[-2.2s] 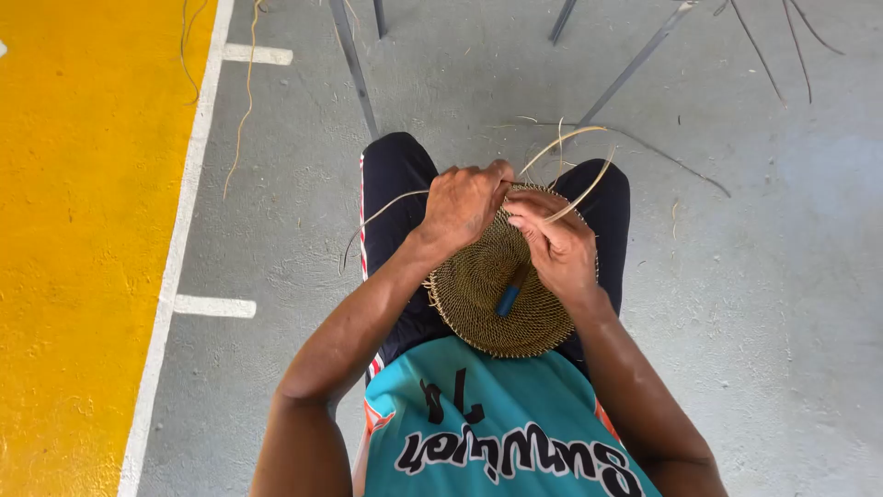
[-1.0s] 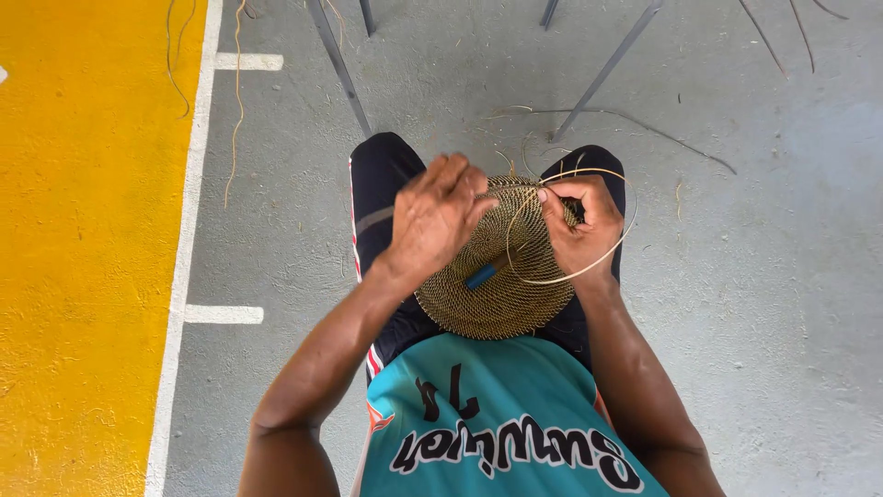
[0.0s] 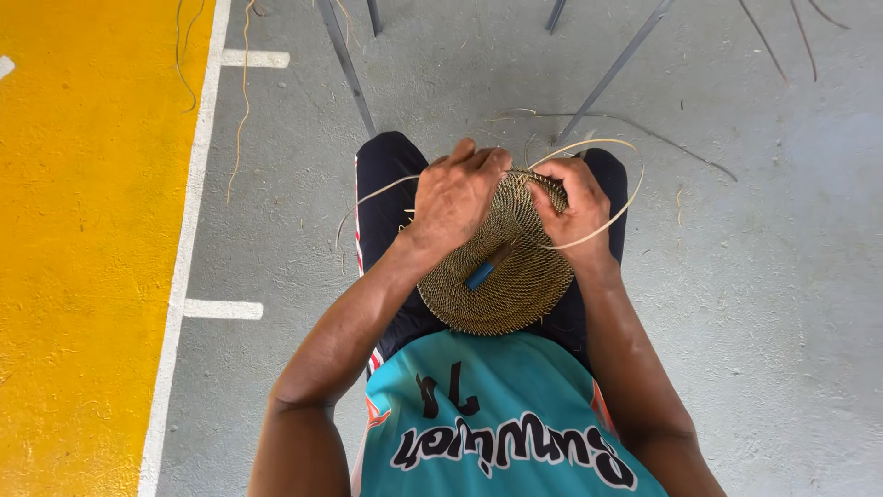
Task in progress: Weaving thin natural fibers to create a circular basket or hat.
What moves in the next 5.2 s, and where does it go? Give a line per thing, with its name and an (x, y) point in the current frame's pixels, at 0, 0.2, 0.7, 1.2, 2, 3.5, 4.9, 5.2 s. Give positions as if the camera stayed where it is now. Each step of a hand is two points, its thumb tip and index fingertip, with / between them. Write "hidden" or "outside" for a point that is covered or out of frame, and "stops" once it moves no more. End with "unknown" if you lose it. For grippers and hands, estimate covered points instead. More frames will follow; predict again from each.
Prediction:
thin pale weaving strand: (640, 163) (643, 121) (584, 83) (551, 54) (565, 163) (569, 157) (584, 107) (598, 97)
left hand: (500, 171)/(498, 162) (492, 173)/(513, 156) (491, 184)/(527, 172) (500, 179)/(517, 168) (495, 183)/(528, 154) (504, 185)/(513, 171) (490, 177)/(498, 163) (499, 180)/(508, 169)
right hand: (526, 182)/(539, 170) (523, 185)/(533, 180) (527, 165)/(531, 161) (516, 187)/(519, 176) (533, 158)/(532, 152) (536, 176)/(539, 172) (525, 195)/(521, 185) (539, 151)/(543, 152)

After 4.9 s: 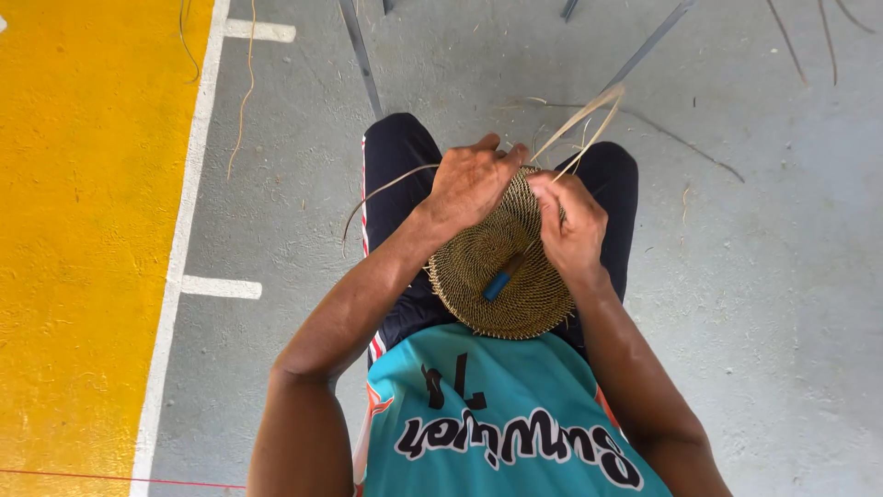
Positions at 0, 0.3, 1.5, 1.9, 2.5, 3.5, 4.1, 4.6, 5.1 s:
thin pale weaving strand: (607, 99) (622, 91) (563, 257) (586, 177) (599, 190) (601, 164) (602, 142) (563, 44) (555, 42)
left hand: (503, 167)/(512, 153) (512, 171)/(523, 160) (505, 167)/(537, 151) (517, 175)/(543, 147) (525, 177)/(537, 151) (516, 171)/(508, 169) (519, 175)/(510, 175) (514, 180)/(532, 166) (513, 179)/(525, 156)
right hand: (540, 187)/(537, 176) (557, 142)/(561, 144) (627, 155)/(631, 143) (545, 148)/(546, 139) (546, 163)/(548, 155) (537, 198)/(540, 188) (552, 224)/(549, 220) (568, 101)/(573, 91) (522, 184)/(527, 178)

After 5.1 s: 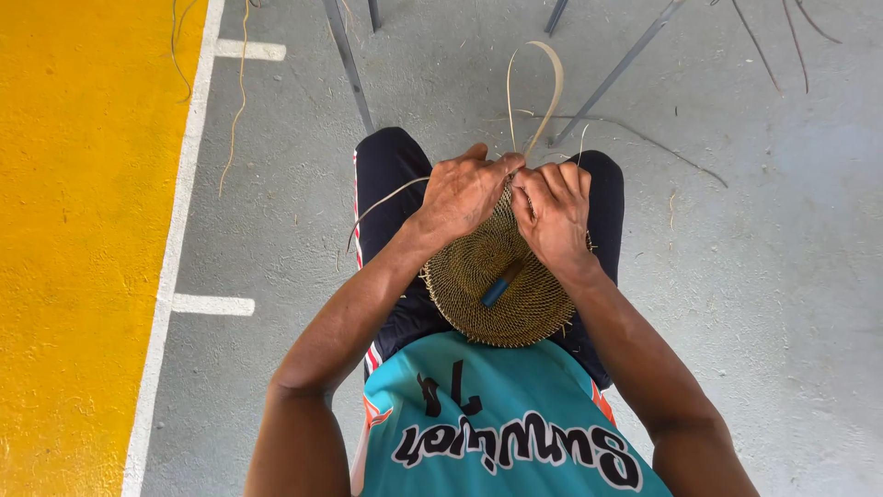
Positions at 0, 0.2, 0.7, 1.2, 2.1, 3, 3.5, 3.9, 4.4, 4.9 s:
thin pale weaving strand: (541, 47) (520, 84) (629, 230) (525, 263) (600, 187) (650, 197) (641, 214) (610, 224) (623, 176) (628, 172)
left hand: (505, 182)/(516, 159) (500, 175)/(512, 156) (490, 168)/(505, 154) (505, 162)/(518, 147) (510, 178)/(517, 158) (497, 196)/(472, 178) (500, 191)/(470, 183) (507, 202)/(477, 193) (505, 171)/(508, 158) (512, 175)/(516, 167)
right hand: (514, 186)/(518, 180) (512, 221)/(530, 204) (765, 274)/(758, 266) (565, 160)/(567, 145) (538, 167)/(541, 153) (554, 193)/(567, 191) (551, 194)/(562, 195) (541, 185)/(559, 191) (554, 180)/(559, 171) (524, 194)/(544, 180)

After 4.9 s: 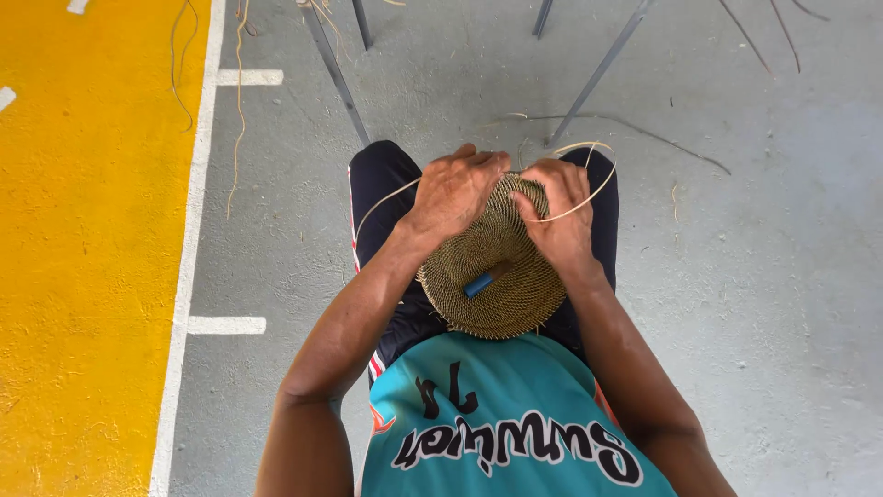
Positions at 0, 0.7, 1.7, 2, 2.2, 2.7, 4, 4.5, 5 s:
thin pale weaving strand: (611, 160) (575, 64) (526, 139) (609, 254) (524, 250) (593, 201) (582, 166) (559, 211) (581, 78)
left hand: (497, 173)/(500, 165) (490, 175)/(512, 159) (484, 169)/(483, 159) (484, 166)/(482, 163) (484, 160)/(479, 158) (504, 179)/(501, 171) (505, 183)/(502, 173) (501, 176)/(496, 173) (497, 176)/(495, 171)
right hand: (511, 192)/(528, 175) (517, 184)/(525, 174) (495, 240)/(483, 234) (676, 259)/(694, 251) (597, 143)/(598, 127) (544, 153)/(541, 149) (521, 172)/(523, 179) (518, 174)/(517, 163) (509, 182)/(514, 181)

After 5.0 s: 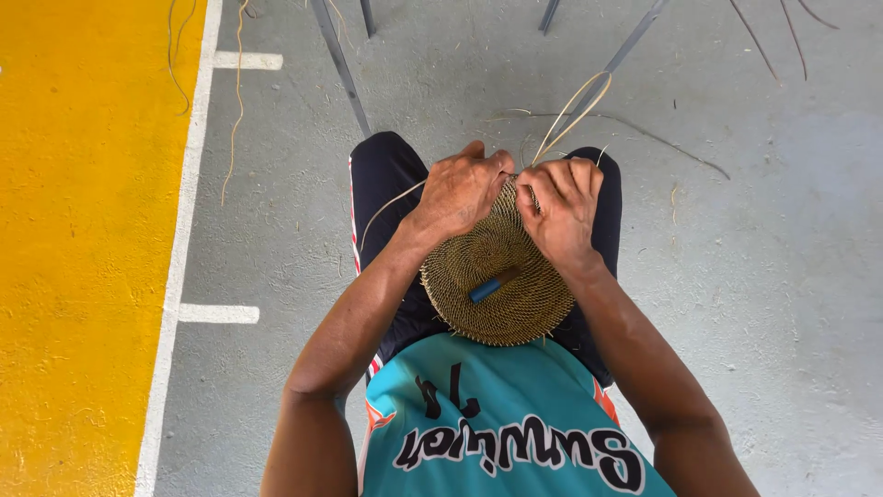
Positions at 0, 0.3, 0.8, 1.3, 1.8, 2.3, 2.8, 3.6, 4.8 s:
thin pale weaving strand: (596, 83) (547, 146) (504, 233) (557, 239) (588, 200) (612, 157) (604, 179) (573, 175) (503, 235)
right hand: (517, 183)/(523, 183) (484, 262)/(490, 255) (499, 275)/(488, 272) (633, 168)/(643, 147) (566, 144)/(573, 138) (556, 152)/(549, 155) (532, 173)/(528, 174) (544, 186)/(552, 183) (488, 287)/(472, 280)

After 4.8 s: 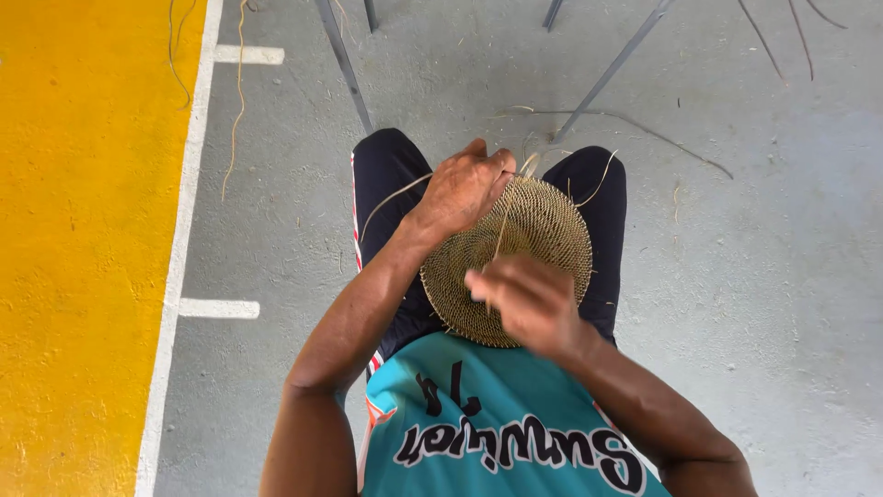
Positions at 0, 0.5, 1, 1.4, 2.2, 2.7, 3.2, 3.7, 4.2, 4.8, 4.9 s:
thin pale weaving strand: (504, 228) (531, 253) (597, 207) (607, 193) (586, 223) (591, 87) (552, 215) (561, 174) stops
left hand: (508, 174)/(499, 177) (505, 160)/(498, 156) (509, 181)/(518, 167) (512, 181)/(519, 167) (507, 182)/(506, 168) (505, 178)/(505, 168) (504, 169)/(513, 156) (500, 196)/(484, 176) (503, 182)/(484, 172) (499, 203)/(505, 190) (503, 194)/(497, 190)
right hand: (488, 280)/(473, 273) (600, 190)/(602, 166) (554, 151)/(560, 145) (542, 161)/(544, 158) (528, 176)/(531, 166) (514, 182)/(520, 178) (577, 196)/(578, 187) (539, 185)/(550, 183) (545, 184)/(554, 174) (540, 189)/(550, 184) (539, 188)/(549, 183)

